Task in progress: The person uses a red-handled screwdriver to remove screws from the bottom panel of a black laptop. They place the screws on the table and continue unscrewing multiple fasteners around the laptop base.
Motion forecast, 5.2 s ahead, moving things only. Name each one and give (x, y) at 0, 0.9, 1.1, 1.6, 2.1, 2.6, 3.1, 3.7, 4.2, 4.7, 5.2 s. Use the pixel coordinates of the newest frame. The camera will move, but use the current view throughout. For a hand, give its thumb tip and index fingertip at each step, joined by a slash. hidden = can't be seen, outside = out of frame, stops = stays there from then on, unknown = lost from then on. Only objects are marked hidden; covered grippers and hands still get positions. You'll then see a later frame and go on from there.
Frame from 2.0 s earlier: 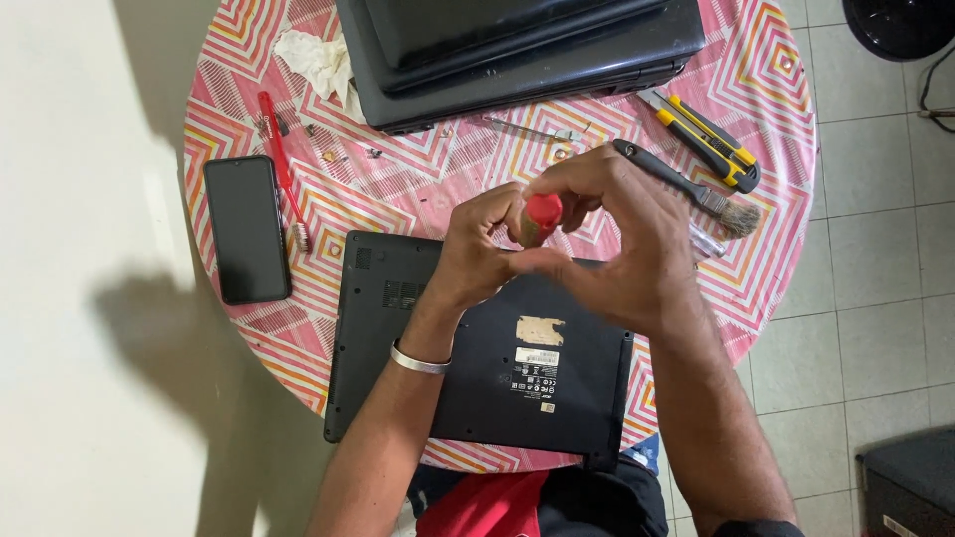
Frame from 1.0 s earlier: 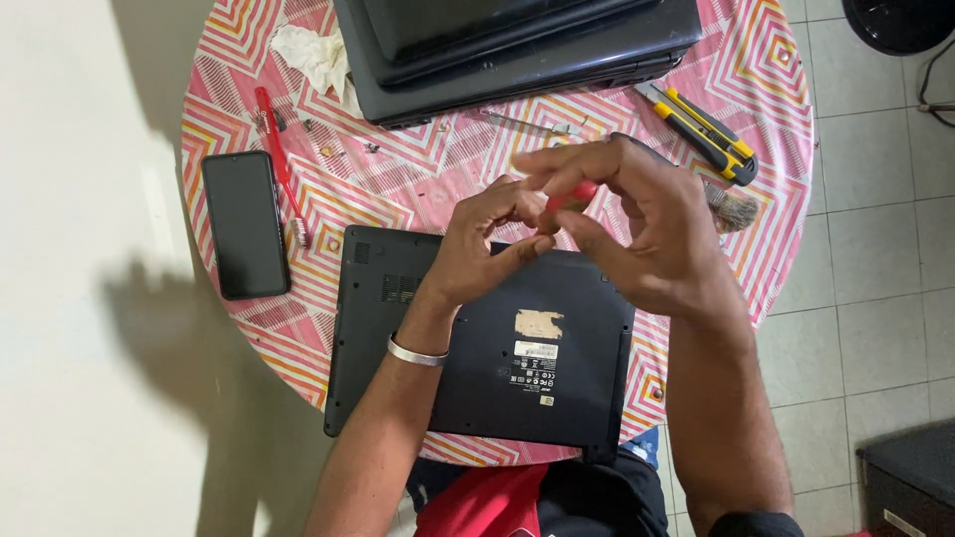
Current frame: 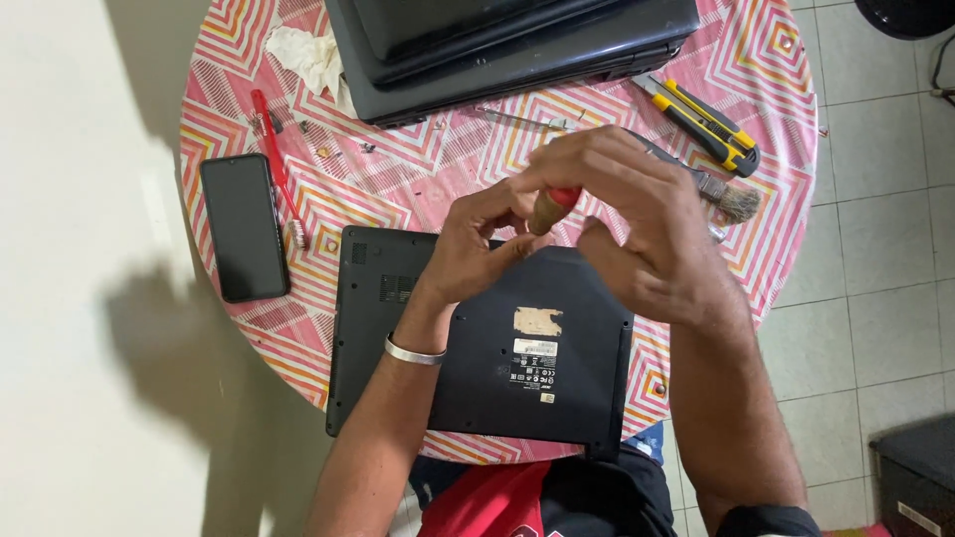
red-handled screwdriver: (551, 207) (568, 198) (567, 220) (539, 210) (628, 251) (524, 226) (417, 237) (396, 235) (358, 214) (361, 226) (364, 232)
left hand: (552, 237)/(526, 232) (551, 238)/(535, 229) (556, 242)/(543, 211) (551, 236)/(518, 232) (427, 189)/(443, 155) (375, 252)/(404, 237) (358, 266)/(385, 248) (380, 261)/(395, 243) (397, 252)/(381, 251) (384, 257)/(385, 245) (386, 259)/(383, 247)
right hand: (576, 232)/(515, 181) (545, 223)/(524, 170) (577, 242)/(546, 196) (510, 236)/(523, 194) (657, 245)/(659, 223) (482, 232)/(539, 168) (385, 255)/(401, 192) (366, 264)/(347, 240) (300, 257)/(290, 202) (311, 263)/(286, 214) (313, 255)/(294, 232)

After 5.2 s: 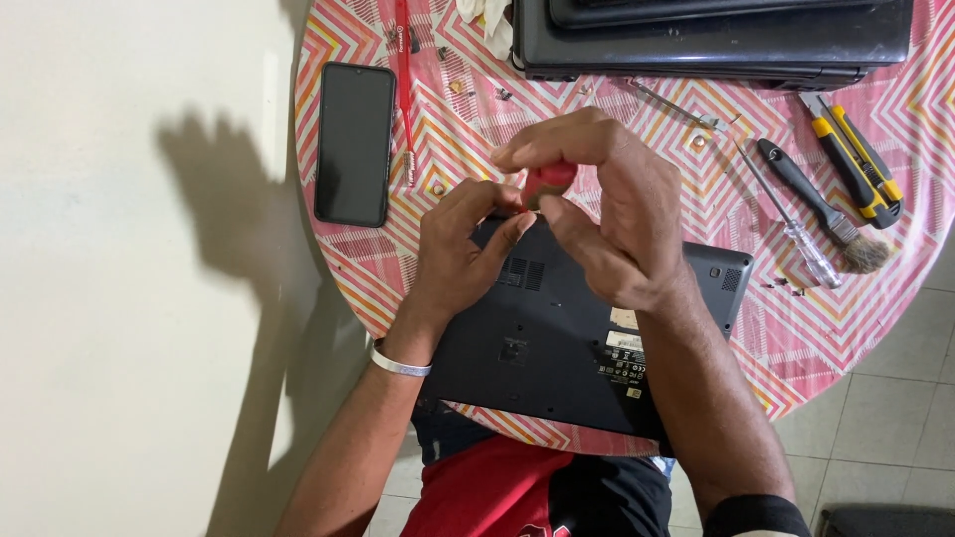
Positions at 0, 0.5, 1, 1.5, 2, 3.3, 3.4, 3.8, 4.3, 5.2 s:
red-handled screwdriver: (545, 183) (519, 188) (532, 168) (542, 175) (562, 188) (827, 348) (817, 356) (780, 322) (451, 198) (472, 195)
left hand: (528, 218)/(522, 203) (519, 216)/(522, 200) (526, 214)/(518, 204) (511, 214)/(520, 190) (522, 210)/(527, 198) (502, 239)/(519, 213) (477, 256)/(484, 223) (423, 311)/(423, 293) (418, 208)/(440, 197) (434, 209)/(448, 191)
right hand: (541, 197)/(518, 167) (532, 210)/(509, 158) (523, 205)/(543, 176) (554, 186)/(557, 156) (551, 206)/(536, 157) (932, 283)/(909, 253) (874, 288)/(879, 269) (789, 308)/(861, 255) (430, 214)/(449, 162) (428, 218)/(419, 196)

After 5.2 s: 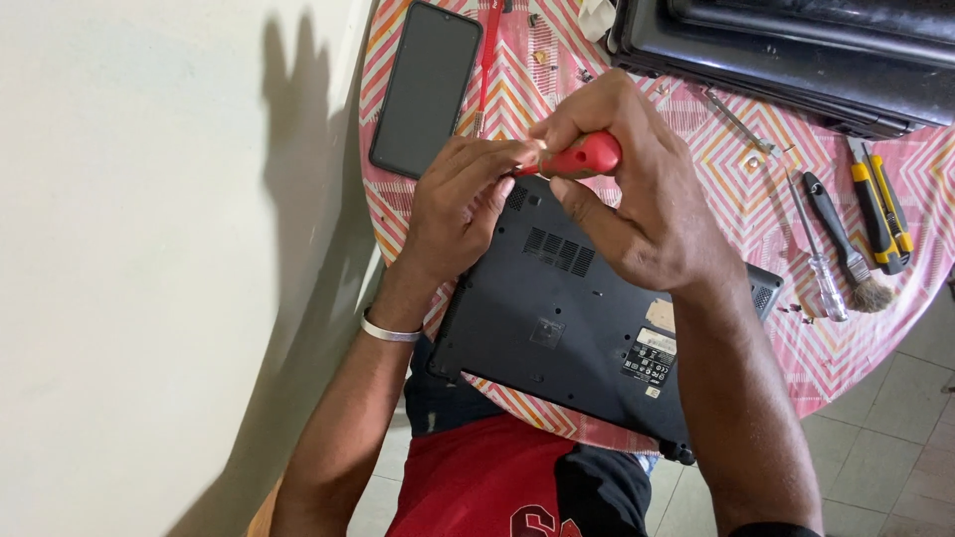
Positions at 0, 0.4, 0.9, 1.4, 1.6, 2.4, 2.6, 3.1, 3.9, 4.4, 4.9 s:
red-handled screwdriver: (573, 157) (568, 115) (558, 100) (536, 125) (548, 123) (567, 112) (557, 130) (562, 103) (535, 133) (582, 136) (604, 167)
left hand: (506, 169)/(529, 152) (534, 163)/(523, 155) (548, 157)/(514, 149) (550, 146)/(510, 132) (560, 152)/(534, 131) (579, 137)/(545, 118) (579, 152)/(565, 107) (549, 147)/(539, 128) (574, 147)/(541, 144) (525, 166)/(551, 143) (497, 177)/(509, 166)
right hand: (550, 165)/(548, 141) (510, 134)/(543, 102) (546, 97)/(567, 84) (526, 139)/(525, 118) (553, 139)/(534, 116) (562, 155)/(536, 76) (596, 138)/(533, 104) (556, 147)/(547, 83) (560, 156)/(560, 109) (551, 182)/(582, 72) (604, 189)/(578, 145)

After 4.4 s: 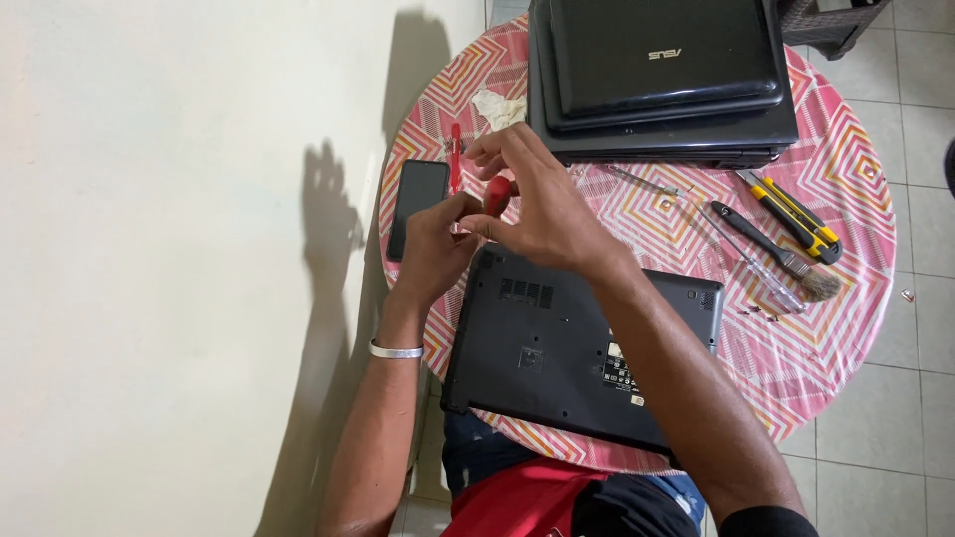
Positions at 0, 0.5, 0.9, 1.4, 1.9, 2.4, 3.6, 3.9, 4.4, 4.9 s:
red-handled screwdriver: (495, 198) (504, 209) (584, 204) (782, 323) (719, 346) (703, 337) (508, 236) (508, 233) stops
left hand: (480, 230)/(489, 211) (474, 248)/(480, 239) (480, 245)/(479, 249) (484, 246)/(477, 255) (484, 246)/(487, 246) (485, 245)/(484, 247) (470, 255)/(475, 245) (473, 245)/(469, 242) (471, 253)/(462, 258) (467, 237)/(458, 241)
right hand: (468, 220)/(465, 161) (512, 224)/(481, 198) (593, 225)/(563, 207) (793, 345)/(847, 320) (729, 362)/(773, 332) (715, 348)/(757, 321) (485, 252)/(486, 194) (490, 250)/(490, 192) stops

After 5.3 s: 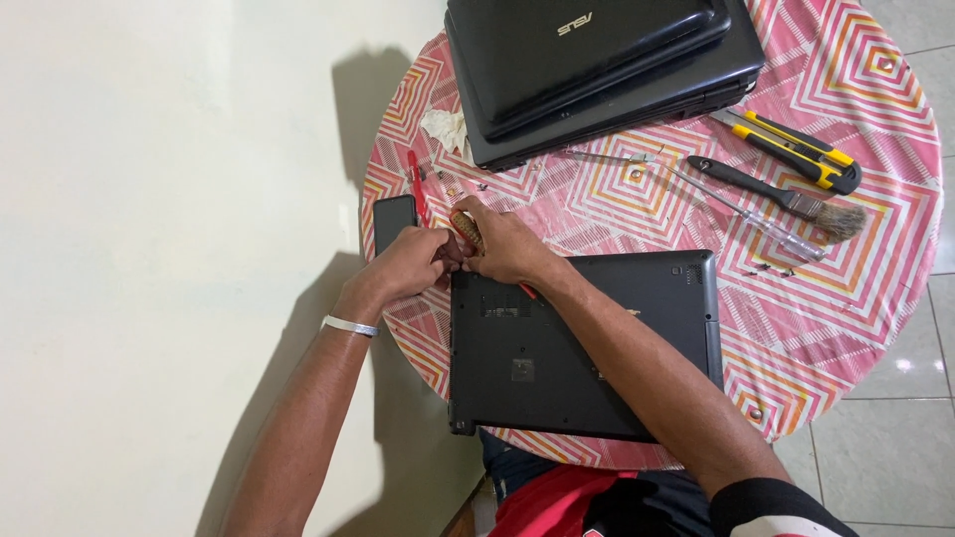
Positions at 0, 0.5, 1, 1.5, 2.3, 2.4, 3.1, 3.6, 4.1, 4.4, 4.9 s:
red-handled screwdriver: (477, 240) (467, 232) (471, 224) (485, 254) (517, 321) (477, 346) (420, 385) (405, 403) (391, 420) (397, 421) (416, 411)
left hand: (442, 269)/(438, 263) (446, 242)/(438, 244) (747, 257)/(737, 246) (638, 243)/(653, 233) (458, 414)/(442, 390) (457, 408)/(440, 386) (356, 409)/(354, 381) (396, 418)/(391, 415) (378, 434)/(374, 427) (400, 427)/(365, 436) (408, 431)/(380, 424)
right hand: (462, 268)/(454, 211) (467, 259)/(460, 219) (523, 201)/(526, 157) (544, 190)/(546, 155) (503, 316)/(512, 271) (471, 347)/(470, 304) (423, 396)/(405, 365) (419, 396)/(424, 402) (423, 400)/(420, 404) (431, 415)/(423, 420) (446, 411)/(443, 415)

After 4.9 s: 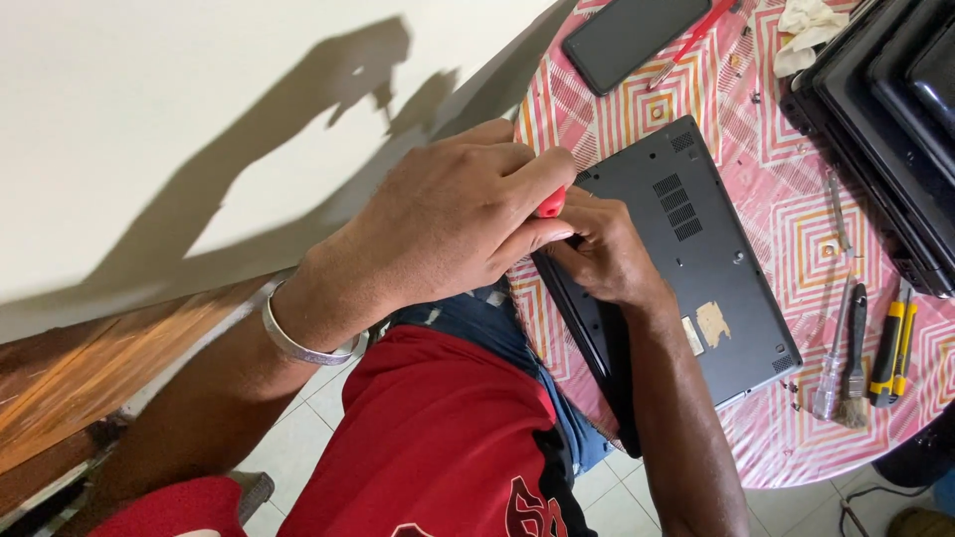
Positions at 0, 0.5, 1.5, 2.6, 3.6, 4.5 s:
red-handled screwdriver: (548, 204) (552, 210) (582, 206) (557, 209) (558, 235) (535, 212)
left hand: (558, 223)/(553, 184) (557, 228)/(552, 202) (565, 231)/(596, 176) (580, 233)/(600, 182) (592, 256)/(590, 213) (593, 230)/(553, 198)

